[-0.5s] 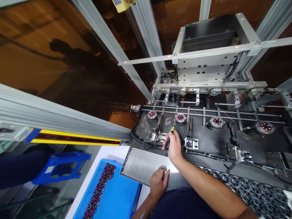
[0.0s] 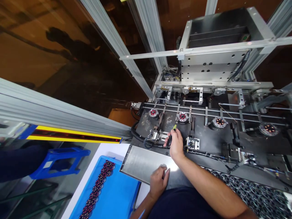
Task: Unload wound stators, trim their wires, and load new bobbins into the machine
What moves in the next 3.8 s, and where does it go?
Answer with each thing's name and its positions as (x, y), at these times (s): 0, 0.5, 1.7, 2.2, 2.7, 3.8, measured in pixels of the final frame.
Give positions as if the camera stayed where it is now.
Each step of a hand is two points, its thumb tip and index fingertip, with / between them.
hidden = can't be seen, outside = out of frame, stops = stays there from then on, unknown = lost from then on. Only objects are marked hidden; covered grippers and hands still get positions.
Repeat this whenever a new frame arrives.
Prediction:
green and black wire cutters: (173, 132) (189, 169) (188, 172) (183, 170) (171, 133) (180, 183)
left hand: (168, 171)/(167, 170) (168, 172)/(166, 168) (179, 113)/(178, 113) (177, 123)/(177, 123) (171, 155)/(170, 151) (164, 174)/(163, 171)
right hand: (172, 127)/(169, 129) (191, 182)/(180, 163) (196, 184)/(186, 166) (187, 179)/(180, 164) (170, 132)/(169, 133) (187, 202)/(175, 176)

